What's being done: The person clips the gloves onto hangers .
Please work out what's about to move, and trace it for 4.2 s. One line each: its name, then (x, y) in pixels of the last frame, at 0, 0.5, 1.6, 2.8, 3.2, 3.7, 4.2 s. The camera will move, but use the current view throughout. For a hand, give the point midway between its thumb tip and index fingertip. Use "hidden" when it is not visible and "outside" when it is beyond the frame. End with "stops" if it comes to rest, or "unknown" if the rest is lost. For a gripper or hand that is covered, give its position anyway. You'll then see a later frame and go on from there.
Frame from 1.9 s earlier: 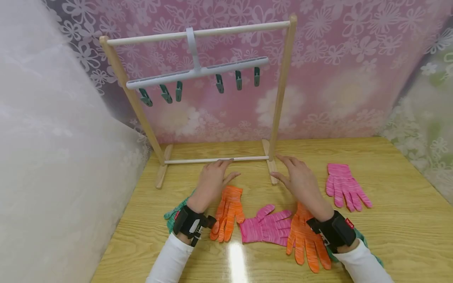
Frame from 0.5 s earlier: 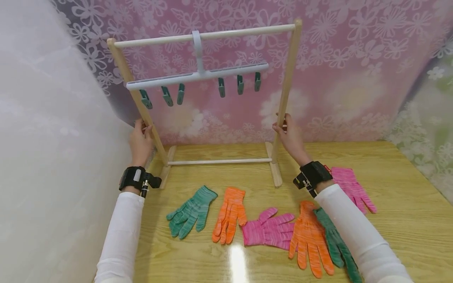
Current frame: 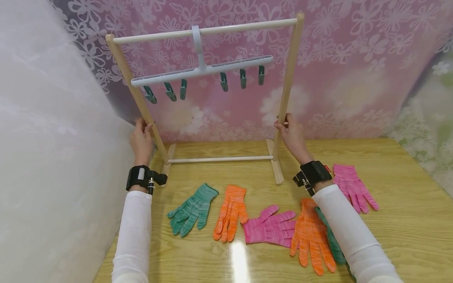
wooden rack with white rails: (213, 97) (215, 97) (234, 98) (247, 98) (253, 98) (259, 97) (266, 97)
gray hanger with green clips: (203, 71) (204, 73) (225, 74) (239, 72) (246, 73) (252, 73) (260, 73)
left hand: (154, 121) (155, 122) (170, 124) (180, 124) (184, 123) (189, 124) (194, 124)
right hand: (279, 121) (281, 122) (299, 123) (312, 124) (317, 123) (323, 124) (330, 125)

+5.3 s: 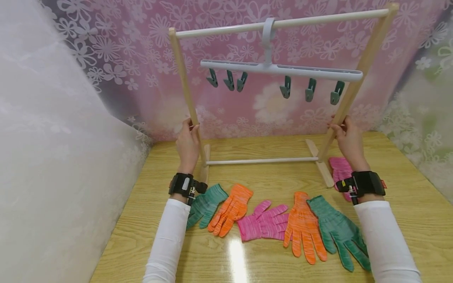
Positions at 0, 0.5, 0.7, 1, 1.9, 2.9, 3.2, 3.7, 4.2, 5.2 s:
pink knit glove: (340, 172) (340, 172) (340, 172) (340, 172) (340, 172) (340, 172) (356, 176) (354, 175) (360, 187) (362, 199)
left hand: (199, 122) (201, 122) (201, 122) (202, 122) (240, 108) (346, 91) (344, 93) (346, 95) (346, 95) (342, 97)
right hand: (334, 120) (337, 120) (337, 120) (338, 120) (352, 136) (357, 153) (345, 170) (341, 176) (349, 185) (360, 179)

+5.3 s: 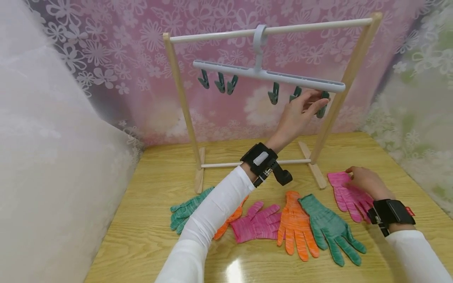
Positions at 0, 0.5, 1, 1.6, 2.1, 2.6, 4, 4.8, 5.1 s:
pink knit glove: (349, 194) (348, 193) (338, 177) (324, 158) (317, 149) (315, 143) (315, 140) (315, 135) (313, 134)
left hand: (328, 99) (326, 101) (327, 101) (328, 99) (328, 98) (327, 98) (327, 99) (319, 111) (311, 115)
right hand: (348, 177) (348, 176) (341, 159) (328, 140) (325, 127) (327, 120) (322, 125) (322, 143) (322, 146)

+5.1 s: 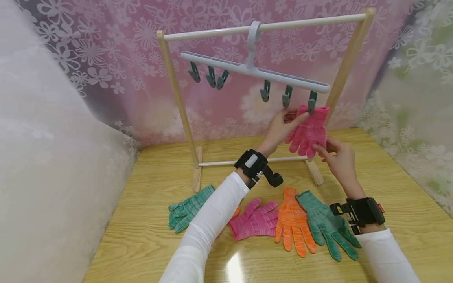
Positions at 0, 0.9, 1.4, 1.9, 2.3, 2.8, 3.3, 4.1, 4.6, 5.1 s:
green knit glove: (326, 222) (326, 222) (325, 220) (323, 213) (323, 213) (323, 213) (320, 200) (298, 171) (288, 153) (287, 140)
left hand: (307, 112) (294, 87) stops
right hand: (318, 143) (310, 178) (307, 196) (308, 189) (309, 188) (312, 189) (315, 175) (302, 152) (294, 133) (296, 119)

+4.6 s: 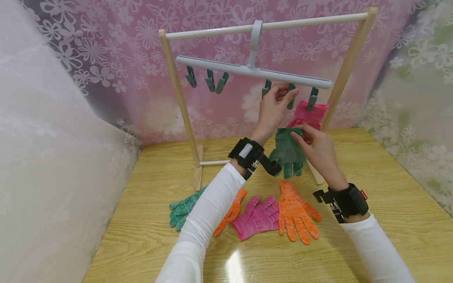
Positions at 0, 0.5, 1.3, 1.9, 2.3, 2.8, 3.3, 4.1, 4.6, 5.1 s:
green knit glove: (289, 152) (288, 139) (288, 132) (287, 127) (288, 129) (288, 130) (291, 129) (282, 123) stops
left hand: (296, 90) (297, 89) (298, 88) (297, 86) (297, 87) (295, 89) (291, 99) (268, 91) stops
right hand: (295, 132) (298, 118) (298, 110) (299, 104) (302, 99) (293, 123) (297, 139) (302, 163) (295, 179) (289, 186)

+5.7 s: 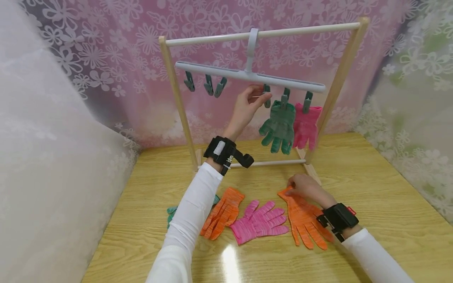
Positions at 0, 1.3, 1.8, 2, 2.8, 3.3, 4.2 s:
orange knit glove: (302, 215) (275, 164) (271, 143) (271, 138) (269, 135) (268, 131) (268, 127)
left hand: (270, 93) (271, 91) (270, 91) (271, 91) (270, 91) (272, 92) (267, 103)
right hand: (289, 191) (274, 147) (275, 121) (276, 115) (275, 108) (276, 102) (276, 120)

